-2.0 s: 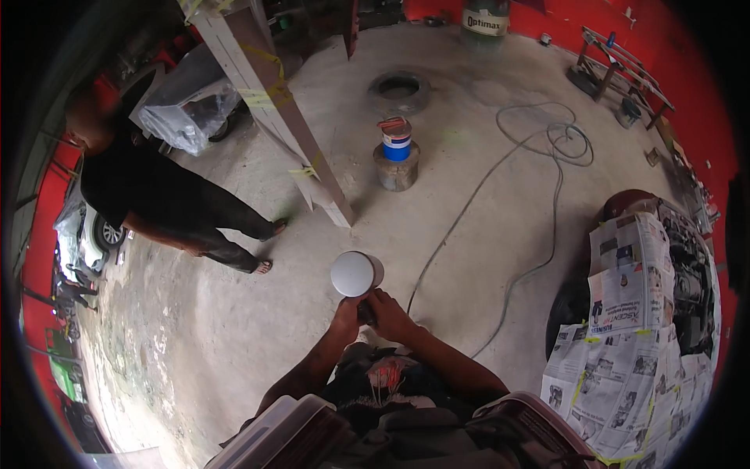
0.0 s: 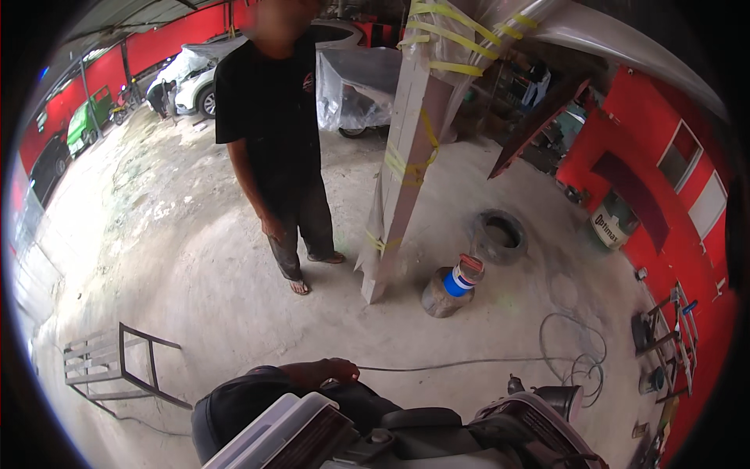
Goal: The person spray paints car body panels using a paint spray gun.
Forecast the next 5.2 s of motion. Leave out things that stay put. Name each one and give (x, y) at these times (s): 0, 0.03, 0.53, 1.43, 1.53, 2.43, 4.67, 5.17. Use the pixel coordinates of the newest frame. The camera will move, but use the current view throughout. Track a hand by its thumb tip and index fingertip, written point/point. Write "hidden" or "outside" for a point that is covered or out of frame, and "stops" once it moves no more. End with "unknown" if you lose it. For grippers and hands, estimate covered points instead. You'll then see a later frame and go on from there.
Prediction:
metal paint spray gun with cup: (548, 396) (551, 393) (571, 351) (532, 300) (532, 299) (537, 307) hidden hidden
long dark green air hose: (457, 363) (459, 363) (476, 348) (460, 355) (465, 356) (455, 358) hidden hidden
left hand: (351, 383)/(351, 381) (354, 383)/(354, 381) (413, 354)/(413, 338) (567, 420)/(600, 430) (587, 447)/(621, 424) (577, 440)/(633, 423) (569, 305)/(576, 241) (555, 240)/(568, 218)
right hand: (500, 379)/(513, 370) (503, 376)/(515, 367) (513, 351)/(525, 341) (515, 317)/(520, 305) (516, 318)/(521, 303) (518, 322)/(519, 314) unknown

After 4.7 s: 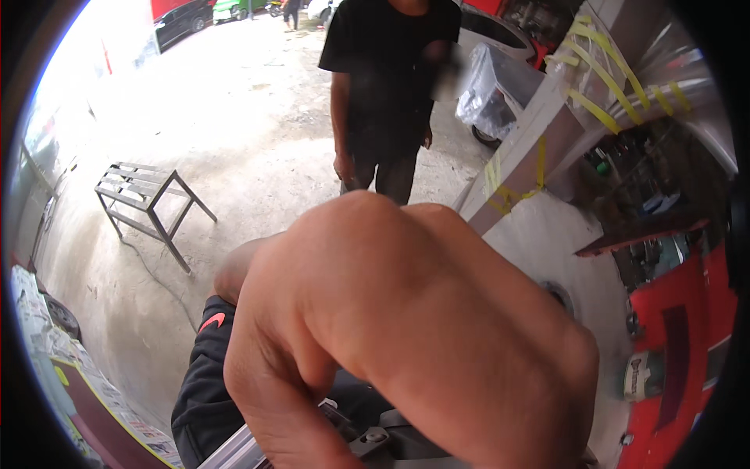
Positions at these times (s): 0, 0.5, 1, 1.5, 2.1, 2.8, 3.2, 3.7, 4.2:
metal paint spray gun with cup: hidden hidden (495, 453) (543, 438) outside outside (603, 456) (605, 435) (610, 440)
long dark green air hose: hidden hidden (494, 387) (483, 405) (516, 451) (548, 418) (565, 407) (571, 421) (549, 425)
left hand: outside/(585, 399) (571, 364)/(608, 349) (514, 338)/(525, 344) (446, 439)/(455, 443) outside outside (554, 468)/outside (569, 457)/(563, 460) (577, 463)/(572, 463)

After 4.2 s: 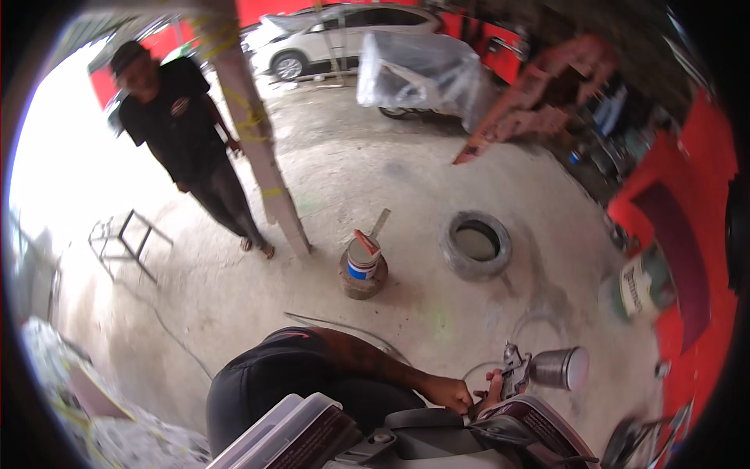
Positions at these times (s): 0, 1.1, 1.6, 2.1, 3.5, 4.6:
metal paint spray gun with cup: (527, 371) (505, 262) (587, 265) (637, 302) (663, 262) (659, 235)
long dark green air hose: (363, 332) (324, 304) (452, 282) (557, 269) (662, 323) (589, 273)
left hand: (465, 410)/(459, 411) (500, 330)/(495, 330) (559, 311)/(559, 316) (605, 330)/(603, 336) (643, 278)/(641, 281) (566, 255)/(561, 255)
right hand: (496, 374)/(516, 367) (497, 279)/(503, 275) (573, 274)/(577, 267) (627, 301)/(632, 300) (657, 258)/(662, 259) (652, 233)/(655, 234)

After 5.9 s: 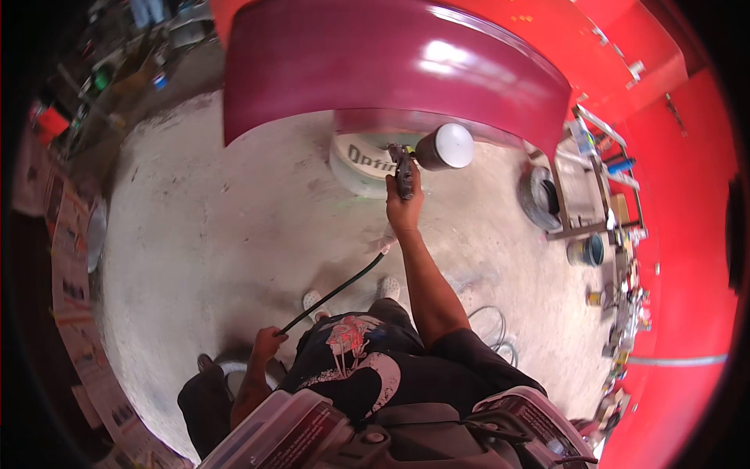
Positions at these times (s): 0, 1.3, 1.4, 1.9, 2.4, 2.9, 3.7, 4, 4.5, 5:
metal paint spray gun with cup: (414, 162) (582, 173) (582, 171) (531, 127) (353, 89) (223, 98) (521, 103) (578, 143) (600, 161) (586, 141)
long dark green air hose: (334, 292) (512, 259) (510, 260) (461, 272) (382, 273) (328, 266) (459, 257) (501, 253) (542, 231) (497, 249)
left hand: (287, 337)/(283, 336) (461, 256)/(454, 251) (455, 259)/(448, 253) (377, 294)/(371, 289) (335, 336)/(329, 333) (312, 347)/(307, 346) (382, 274)/(377, 268) (434, 246)/(429, 240) (490, 234)/(484, 228) (422, 244)/(418, 238)
right hand: (389, 178)/(407, 162) (572, 176)/(575, 174) (571, 175)/(574, 172) (519, 147)/(521, 141) (347, 121)/(346, 108) (219, 127)/(221, 113) (511, 120)/(515, 122) (565, 153)/(567, 151) (587, 159)/(587, 160) (573, 148)/(575, 148)

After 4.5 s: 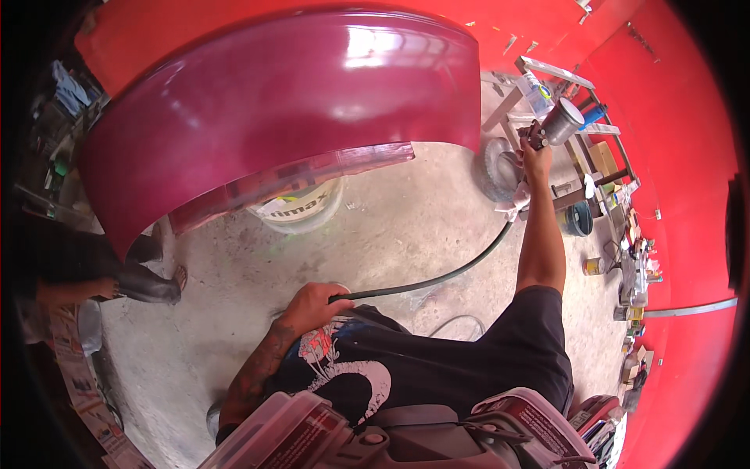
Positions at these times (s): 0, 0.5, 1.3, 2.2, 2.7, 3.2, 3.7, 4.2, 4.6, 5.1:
metal paint spray gun with cup: (543, 132) (489, 123) (104, 206) (153, 146) (471, 105) (542, 112) (452, 99) (143, 154) (71, 212) (110, 152)
long dark green air hose: (439, 279) (375, 315) (244, 335) (285, 312) (397, 298) (440, 265) (377, 308) (278, 319) (216, 314) (264, 303)
left hand: (349, 306)/(346, 297) (281, 326)/(279, 318) (223, 394)/(220, 391) (235, 364)/(233, 360) (301, 312)/(297, 306) (353, 293)/(343, 288) (282, 327)/(279, 320) (237, 374)/(234, 370) (221, 390)/(219, 389) (225, 370)/(222, 366)
right hand: (521, 136)/(523, 137) (466, 143)/(474, 139) (112, 237)/(110, 217) (153, 186)/(156, 164) (450, 128)/(457, 120) (521, 115)/(522, 111) (432, 123)/(440, 120) (150, 188)/(152, 171) (80, 233)/(80, 221) (112, 183)/(116, 166)

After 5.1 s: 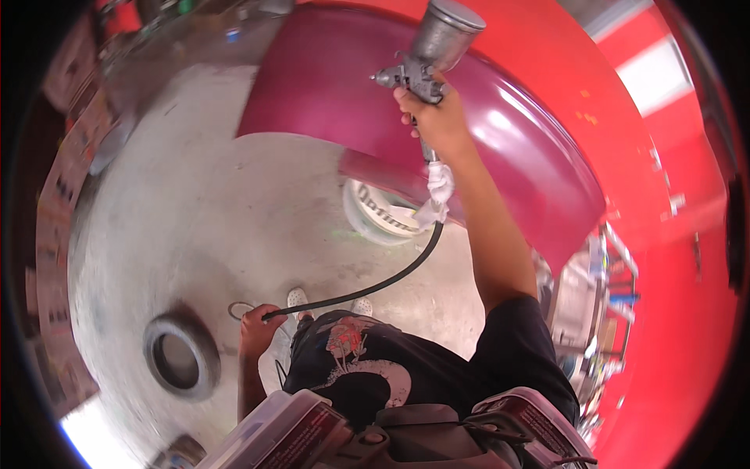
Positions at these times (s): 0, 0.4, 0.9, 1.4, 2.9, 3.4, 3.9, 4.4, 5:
metal paint spray gun with cup: (422, 70) (577, 203) (617, 266) (615, 252) (378, 33) (591, 206) (625, 260) (620, 226) (467, 45)
long dark green air hose: (375, 287) (450, 333) (525, 341) (500, 338) (351, 268) (467, 329) (534, 331) (498, 330) (387, 282)
left hand: (283, 317)/(278, 312) (362, 312)/(358, 303) (467, 329)/(461, 322) (430, 320)/(425, 314) (256, 315)/(252, 308) (381, 309)/(378, 299) (474, 333)/(470, 322) (419, 322)/(418, 313) (285, 314)/(281, 304)
right hand: (397, 92)/(404, 82) (559, 215)/(562, 215) (606, 262)/(607, 264) (605, 251)/(605, 254) (354, 56)/(362, 47) (575, 214)/(579, 206) (615, 255)/(614, 259) (608, 227)/(608, 230) (448, 63)/(455, 64)

